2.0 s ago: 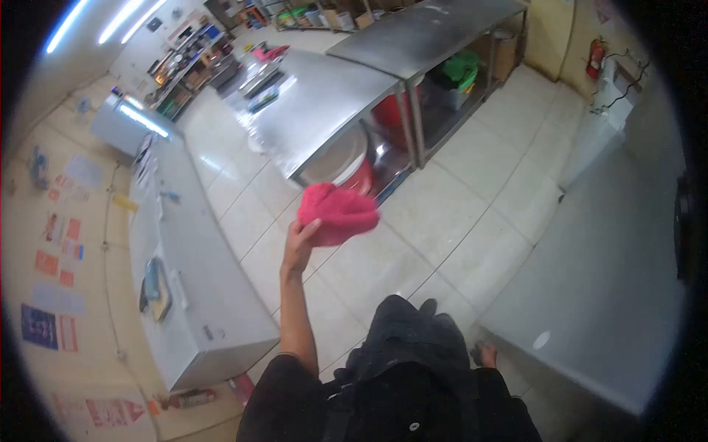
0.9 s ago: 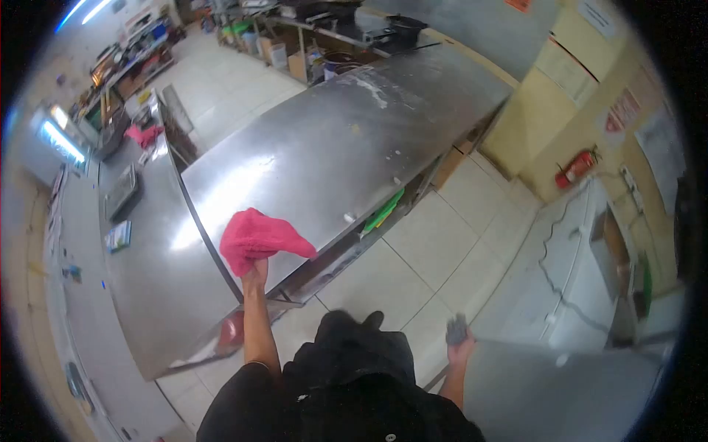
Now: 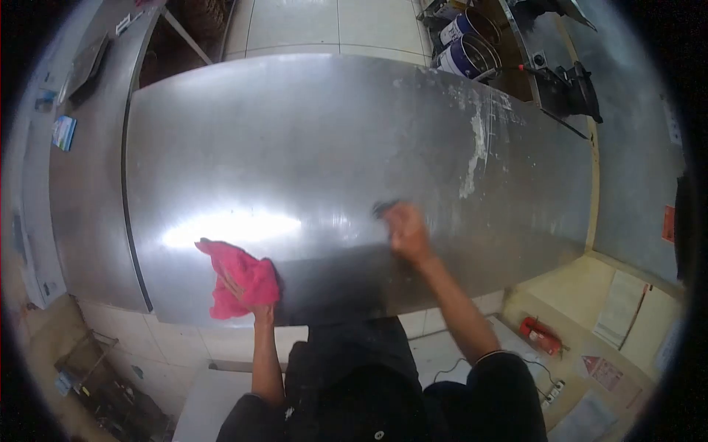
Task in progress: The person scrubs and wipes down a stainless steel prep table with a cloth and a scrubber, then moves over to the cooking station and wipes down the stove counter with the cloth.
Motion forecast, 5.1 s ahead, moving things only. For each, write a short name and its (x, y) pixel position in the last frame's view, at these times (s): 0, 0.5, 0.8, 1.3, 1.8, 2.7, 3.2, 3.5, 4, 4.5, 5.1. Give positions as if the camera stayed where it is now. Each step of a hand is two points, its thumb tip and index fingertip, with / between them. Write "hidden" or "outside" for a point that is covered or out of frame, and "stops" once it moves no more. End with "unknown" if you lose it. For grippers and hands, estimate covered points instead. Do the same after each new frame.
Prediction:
pink cleaning cloth: (241, 281) (237, 273) (232, 271) (228, 272) (228, 271) (228, 272) (228, 271) (226, 273) (229, 273) (229, 268) (238, 266)
gray metal scrubber: (386, 210) (509, 176) (469, 176) (518, 106) (503, 124) (445, 156) (512, 116) (403, 80) (492, 100) (460, 90) (448, 105)
left hand: (268, 275)/(254, 264) (262, 271)/(246, 260) (256, 271)/(240, 259) (250, 271)/(233, 260) (254, 271)/(237, 260) (249, 271)/(231, 260) (250, 275)/(232, 262) (251, 275)/(234, 261) (251, 278)/(233, 263) (255, 266)/(238, 248) (270, 261)/(252, 243)
right hand: (399, 216)/(394, 207) (486, 176)/(490, 171) (461, 192)/(461, 181) (506, 113)/(506, 110) (493, 129)/(493, 125) (483, 115)/(486, 111) (505, 114)/(505, 115) (418, 86)/(416, 79) (483, 90)/(482, 88) (448, 90)/(447, 92) (455, 104)/(454, 95)

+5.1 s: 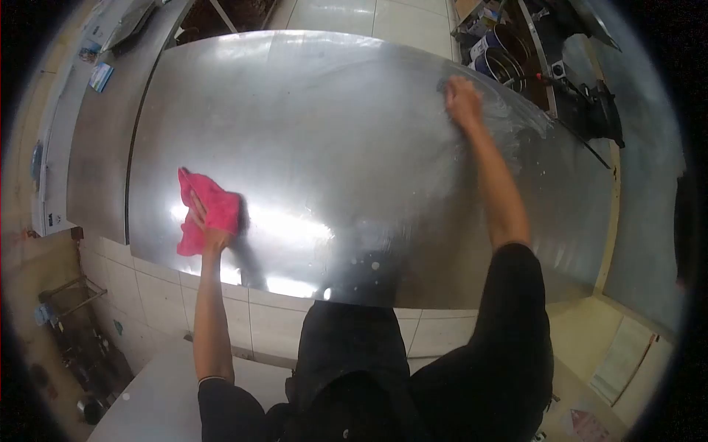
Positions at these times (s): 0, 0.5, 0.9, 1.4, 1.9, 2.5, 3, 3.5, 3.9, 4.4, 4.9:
pink cleaning cloth: (207, 211) (208, 210) (208, 210) (207, 212) (207, 209) (364, 249) (483, 279) (300, 265) (267, 254) stops
gray metal scrubber: (448, 87) (434, 172) (416, 190) (432, 230) (390, 270) (539, 271) (561, 257) (474, 304) (395, 272) (369, 267) (356, 262)
left hand: (238, 215)/(226, 193) (236, 213)/(223, 192) (234, 211)/(221, 189) (236, 212)/(221, 188) (235, 217)/(217, 194) (376, 267)/(361, 237) (489, 293)/(486, 265) (314, 257)/(276, 253) (287, 239)/(249, 235) unknown
right hand: (455, 86)/(455, 78) (448, 159)/(454, 154) (422, 196)/(423, 190) (458, 223)/(463, 219) (415, 264)/(419, 265) (544, 269)/(544, 271) (564, 257)/(565, 257) (472, 305)/(476, 295) (386, 273)/(385, 268) (365, 271)/(368, 265) (353, 272)/(356, 269)

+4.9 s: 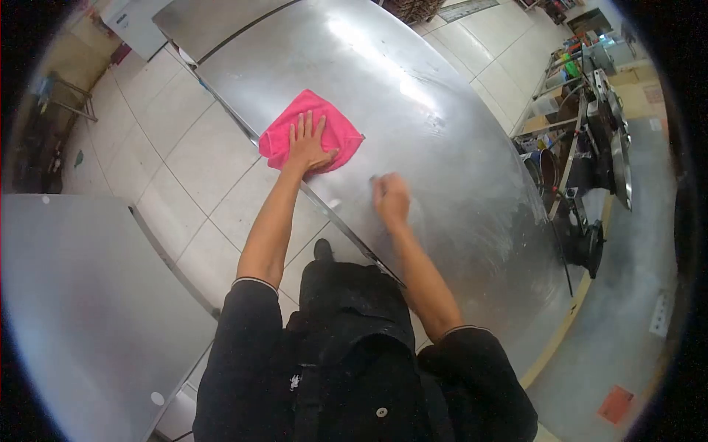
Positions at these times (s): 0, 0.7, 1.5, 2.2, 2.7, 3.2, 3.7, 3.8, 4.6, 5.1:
pink cleaning cloth: (310, 134) (348, 178) (458, 302) (483, 334) (320, 127) (501, 268) (354, 56) (409, 72) (429, 66) (402, 62)
gray metal scrubber: (378, 183) (382, 254) (500, 339) (503, 331) (505, 328) (501, 305) (502, 299) (502, 299) (504, 301) (474, 108)
left hand: (336, 150)/(321, 113) (362, 207)/(368, 166) (451, 319)/(466, 297) (479, 348)/(492, 334) (345, 123)/(316, 115) (500, 278)/(511, 263) (384, 58)/(359, 45) (431, 78)/(416, 63) (439, 75)/(430, 55) (414, 67)/(402, 47)
right hand: (370, 190)/(373, 190) (393, 255)/(395, 254) (503, 336)/(502, 340) (506, 329)/(505, 333) (508, 324)/(507, 329) (504, 299)/(504, 303) (505, 298)/(504, 304) (505, 296)/(504, 302) (507, 294)/(504, 301) (476, 112)/(476, 113)

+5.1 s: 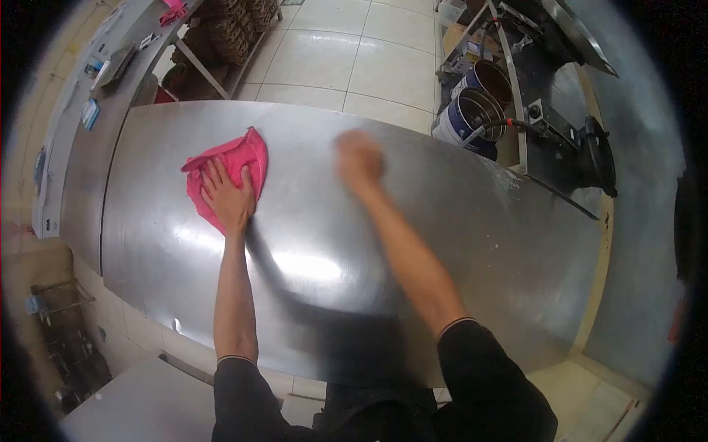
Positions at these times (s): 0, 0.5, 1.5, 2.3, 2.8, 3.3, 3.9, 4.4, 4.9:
pink cleaning cloth: (228, 177) (300, 207) (456, 273) (439, 266) (488, 348) (497, 345) (416, 320) (411, 304) (394, 250)
gray metal scrubber: (350, 144) (347, 108) (506, 333) (509, 338) (563, 350) (553, 333) (511, 267) (565, 231) (560, 337)
right hand: (356, 148)/(358, 146) (334, 113)/(340, 112) (508, 326)/(509, 328) (511, 335)/(513, 334) (565, 348)/(566, 349) (557, 328)/(558, 327) (532, 257)/(532, 254) (552, 239)/(551, 237) (560, 332)/(561, 332)

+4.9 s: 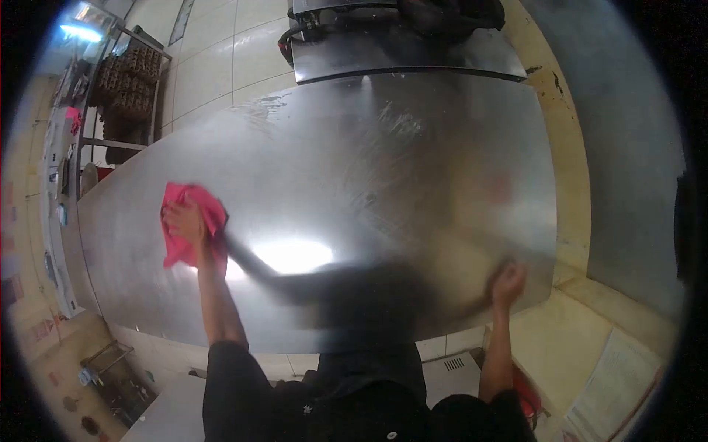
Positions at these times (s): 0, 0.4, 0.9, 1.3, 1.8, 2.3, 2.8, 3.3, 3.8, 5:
pink cleaning cloth: (194, 227) (464, 199) (187, 189) (380, 141) (175, 177) (171, 206) (173, 211) (210, 208) (535, 143) (310, 236)
gray metal scrubber: (510, 269) (533, 267) (531, 269) (533, 270) (422, 140) (289, 96) (267, 198) (474, 205) (551, 217) (451, 77)
left hand: (192, 193)/(169, 199) (486, 210)/(492, 179) (189, 164)/(166, 170) (412, 144)/(399, 111) (176, 165)/(158, 164) (169, 193)/(151, 195) (176, 192)/(157, 194) (219, 181)/(193, 186) (555, 159)/(551, 131) (308, 225)/(274, 228)
right hand: (507, 261)/(511, 260) (532, 263)/(534, 267) (532, 266)/(535, 267) (532, 264)/(536, 267) (414, 139)/(425, 136) (275, 112)/(282, 113) (271, 158)/(277, 160) (463, 204)/(468, 204) (549, 211)/(551, 213) (432, 128)/(429, 122)

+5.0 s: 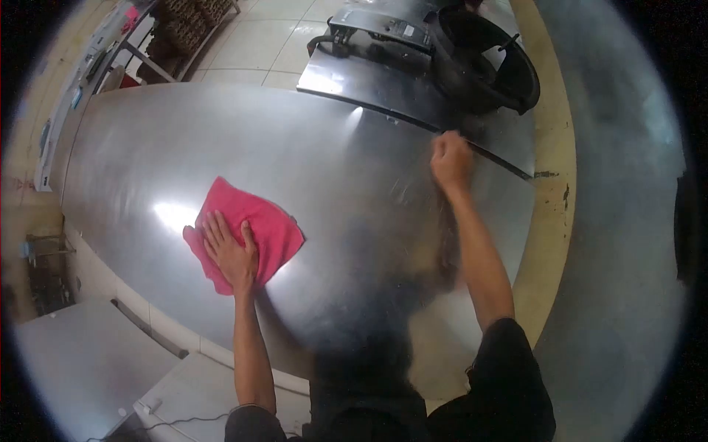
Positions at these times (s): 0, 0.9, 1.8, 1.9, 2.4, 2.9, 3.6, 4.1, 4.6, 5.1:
pink cleaning cloth: (242, 234) (248, 234) (505, 316) (486, 338) (221, 267) (451, 390) (199, 307) (466, 409) (326, 422) (173, 352)
gray metal scrubber: (447, 146) (419, 249) (414, 342) (414, 351) (408, 396) outside outside outside outside outside
left hand: (245, 223)/(216, 211) (254, 217)/(225, 203) (514, 347)/(530, 322) (501, 357)/(520, 328) (225, 258)/(197, 238) (453, 403)/(469, 380) (209, 308)/(190, 294) (463, 413)/(483, 403) (335, 432)/(320, 414) (181, 351)/(148, 332)
right hand: (403, 187)/(404, 181) (433, 224)/(438, 222) (397, 387)/(406, 382) (394, 390)/(402, 387) (397, 393)/(404, 394) outside outside outside outside outside

